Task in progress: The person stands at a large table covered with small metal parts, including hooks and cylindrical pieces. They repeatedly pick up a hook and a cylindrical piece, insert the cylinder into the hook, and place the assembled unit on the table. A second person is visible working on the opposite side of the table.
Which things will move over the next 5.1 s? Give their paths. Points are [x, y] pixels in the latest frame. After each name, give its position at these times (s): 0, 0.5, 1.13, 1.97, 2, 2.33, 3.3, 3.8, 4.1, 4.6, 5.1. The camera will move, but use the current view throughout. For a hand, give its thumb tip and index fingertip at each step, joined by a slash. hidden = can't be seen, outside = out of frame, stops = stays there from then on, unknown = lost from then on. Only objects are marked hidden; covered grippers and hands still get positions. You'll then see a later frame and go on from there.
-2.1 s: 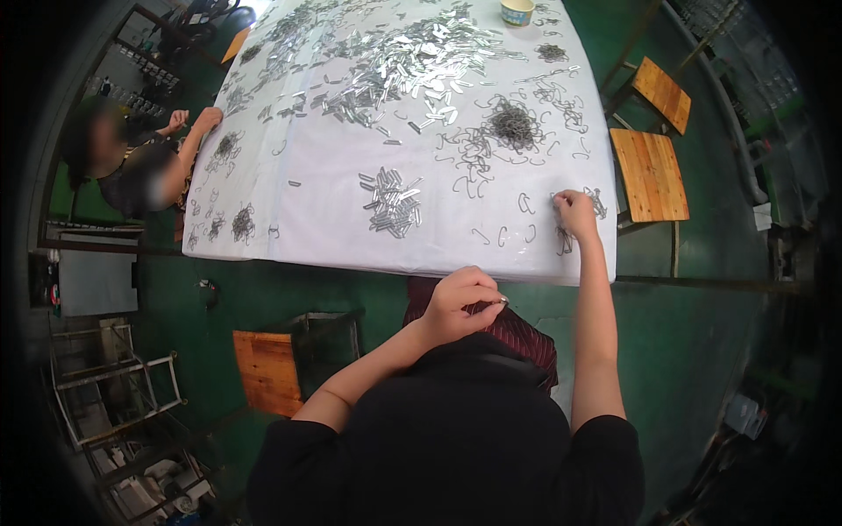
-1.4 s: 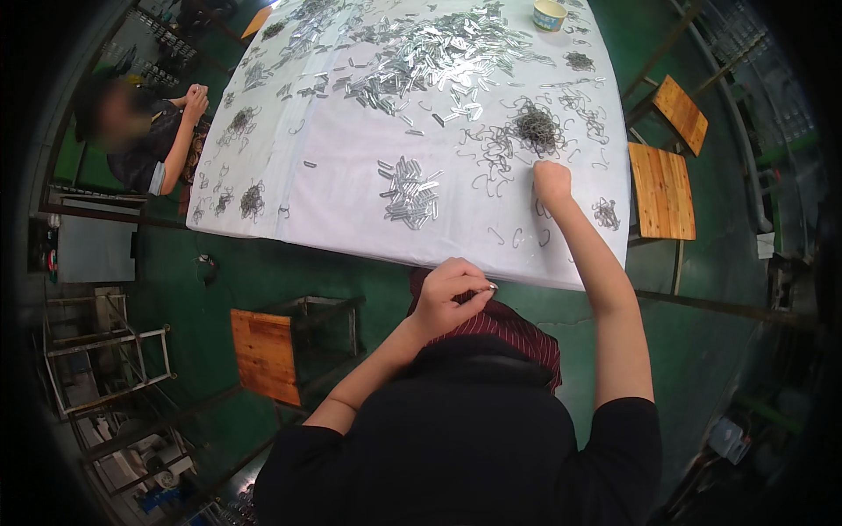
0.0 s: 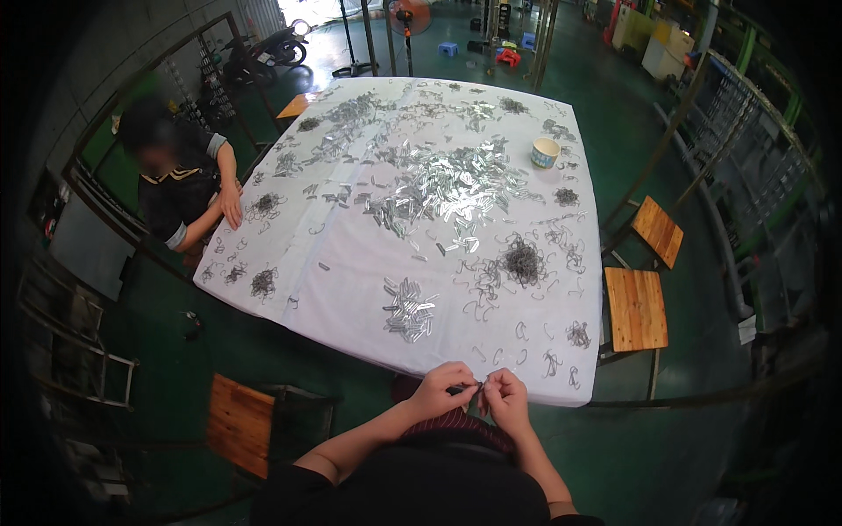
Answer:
bunch of assembled metal hooks and links: [467, 387] [468, 392] [474, 394] [481, 392] [480, 393] [478, 391] [474, 395] [481, 398] stops
flat oblong metal link: hidden hidden hidden hidden hidden hidden [426, 312] [461, 329] [455, 331] [459, 333] [478, 343]
left hand: [473, 390]/[473, 386] [473, 398]/[479, 380] [453, 324]/[448, 315] [424, 322]/[416, 318] [425, 323]/[417, 320] [427, 328]/[420, 324] [430, 313]/[436, 311] [458, 327]/[463, 340] [453, 326]/[457, 341] [462, 338]/[469, 330] [480, 349]/[484, 341]
right hand: [485, 385]/[486, 387] [488, 391]/[490, 390] [484, 398]/[488, 396] [493, 394]/[495, 394] [492, 395]/[494, 394] [485, 396]/[489, 394] [482, 398]/[485, 395] [488, 404]/[491, 401] [490, 403]/[493, 402] stops

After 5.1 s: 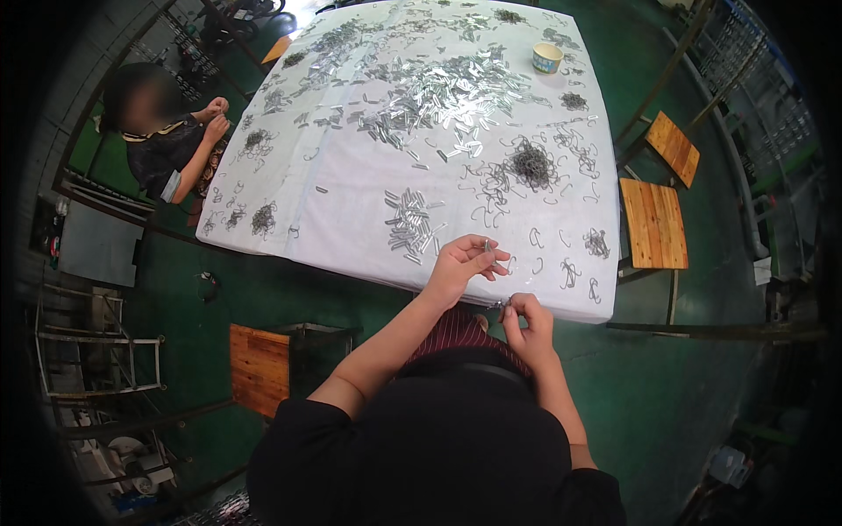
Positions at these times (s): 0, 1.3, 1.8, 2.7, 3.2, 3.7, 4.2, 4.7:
bunch of assembled metal hooks and links: [497, 305] [480, 294] [482, 285] [486, 296] [484, 291] [475, 307] stops
flat oblong metal link: [487, 247] [491, 291] hidden hidden hidden hidden hidden hidden
left hand: [488, 254]/[493, 246] [492, 294]/[488, 290] [499, 286]/[492, 285] [497, 295]/[496, 287] [491, 292]/[491, 285] [489, 308]/[491, 299] [489, 311]/[488, 304] [484, 316]/[485, 308]
right hand: [506, 309]/[508, 306] [494, 303]/[496, 296] [492, 301]/[496, 295] [496, 300]/[504, 301] [508, 288]/[507, 283] [523, 240]/[532, 237] [539, 243]/[540, 242] [535, 234]/[537, 236]

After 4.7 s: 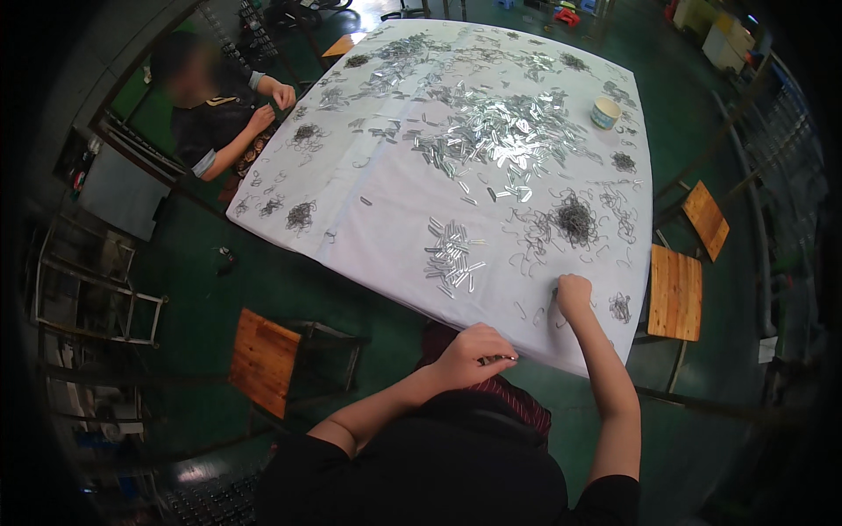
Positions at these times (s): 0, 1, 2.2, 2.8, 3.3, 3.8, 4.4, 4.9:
bunch of assembled metal hooks and links: [497, 359] [513, 355] [502, 353] [504, 358] [510, 349] [515, 347] [504, 346] [502, 342]
curved wire hook: [555, 291] [532, 354] hidden hidden hidden hidden hidden hidden
flat oblong metal link: hidden hidden hidden hidden [521, 312] [527, 336] hidden hidden
left hand: [507, 363]/[511, 357] [518, 358]/[520, 351] [505, 354]/[508, 341] [477, 269]/[474, 265] [517, 313]/[515, 316] [524, 339]/[520, 340] [517, 343]/[517, 343] [514, 339]/[516, 338]
right hand: [563, 288]/[565, 289] [535, 358]/[539, 361] [521, 362]/[524, 363] [514, 367]/[518, 366] [520, 356]/[524, 356] [524, 359]/[529, 361] [544, 293]/[547, 294] [536, 276]/[539, 272]

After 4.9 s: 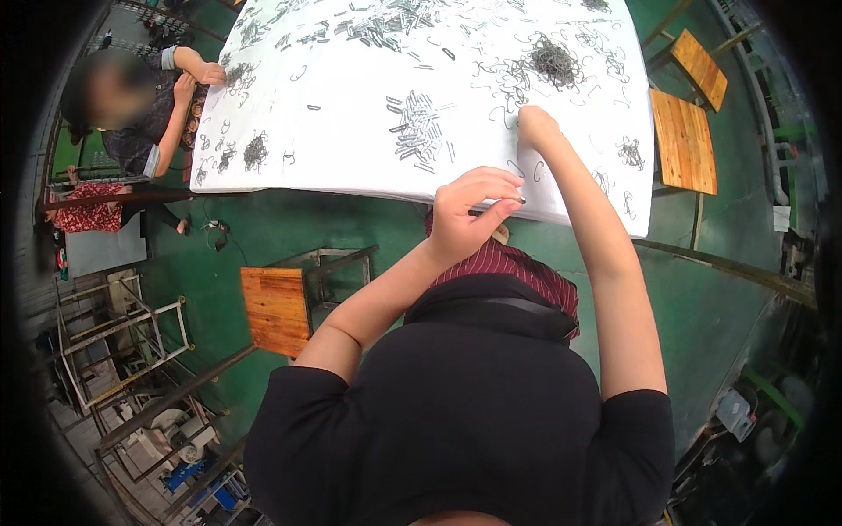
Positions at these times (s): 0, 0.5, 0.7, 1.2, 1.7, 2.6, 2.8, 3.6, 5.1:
bunch of assembled metal hooks and links: [497, 205] [505, 202] [517, 202] [518, 208] [545, 205] [519, 208] [515, 209] [522, 210] [501, 206]
flat oblong metal link: hidden hidden hidden hidden hidden [477, 150] [477, 150] [531, 190] hidden
left hand: [512, 199]/[514, 197] [520, 204]/[521, 199] [526, 204]/[528, 200] [530, 212]/[535, 205] [525, 188]/[526, 165] [468, 154]/[463, 149] [475, 155]/[469, 144] [521, 192]/[525, 191] [509, 207]/[507, 204]
right hand: [524, 130]/[527, 125] [566, 163]/[567, 168] [565, 199]/[564, 202] [553, 201]/[555, 203] [571, 213]/[578, 217] [543, 222]/[547, 222] [540, 222]/[544, 222] [535, 214]/[540, 214] [547, 138]/[550, 145]

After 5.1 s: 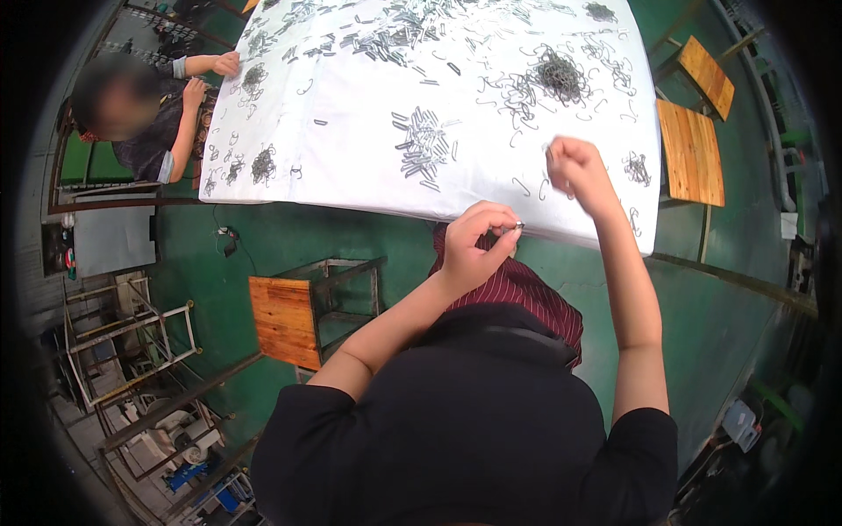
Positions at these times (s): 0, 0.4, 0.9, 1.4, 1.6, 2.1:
bunch of assembled metal hooks and links: [504, 229] [522, 231] [562, 253] [546, 304] [569, 299] [560, 350]
curved wire hook: [547, 153] [547, 225] [581, 268] hidden hidden hidden
left hand: [512, 230]/[510, 227] [531, 233]/[530, 227] [562, 262]/[567, 259] [548, 314]/[554, 309] [562, 314]/[571, 310] [560, 360]/[564, 356]
right hand: [552, 159]/[555, 167] [554, 221]/[558, 225] [588, 274]/[588, 285] [562, 325]/[554, 336] [585, 324]/[576, 338] [585, 377]/[574, 381]

